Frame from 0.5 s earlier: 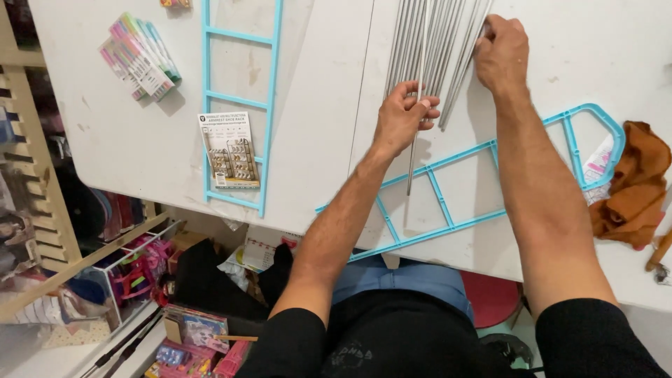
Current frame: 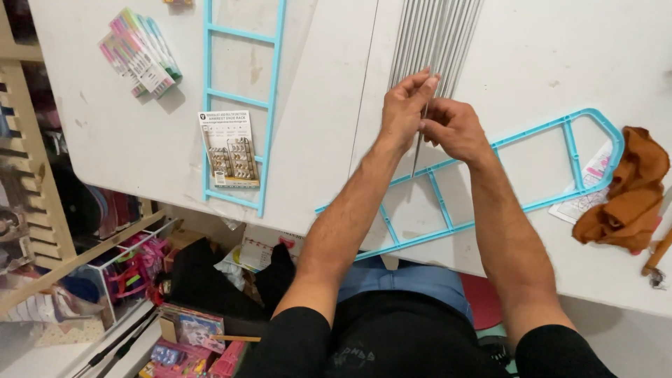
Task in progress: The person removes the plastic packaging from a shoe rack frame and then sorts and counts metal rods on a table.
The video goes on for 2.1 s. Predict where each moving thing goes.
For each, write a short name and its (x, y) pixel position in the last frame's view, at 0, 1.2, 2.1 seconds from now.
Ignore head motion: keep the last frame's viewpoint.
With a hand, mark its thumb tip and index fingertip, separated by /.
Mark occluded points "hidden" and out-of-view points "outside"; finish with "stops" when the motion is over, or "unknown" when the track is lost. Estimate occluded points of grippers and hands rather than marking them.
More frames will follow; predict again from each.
bunch of silver metal rods: (433, 44) (428, 64) (422, 60)
left hand: (434, 81)/(438, 75) (400, 97)/(390, 60) (396, 157)/(393, 132)
right hand: (418, 121)/(423, 125) (465, 58)/(471, 57) (446, 89)/(465, 78)

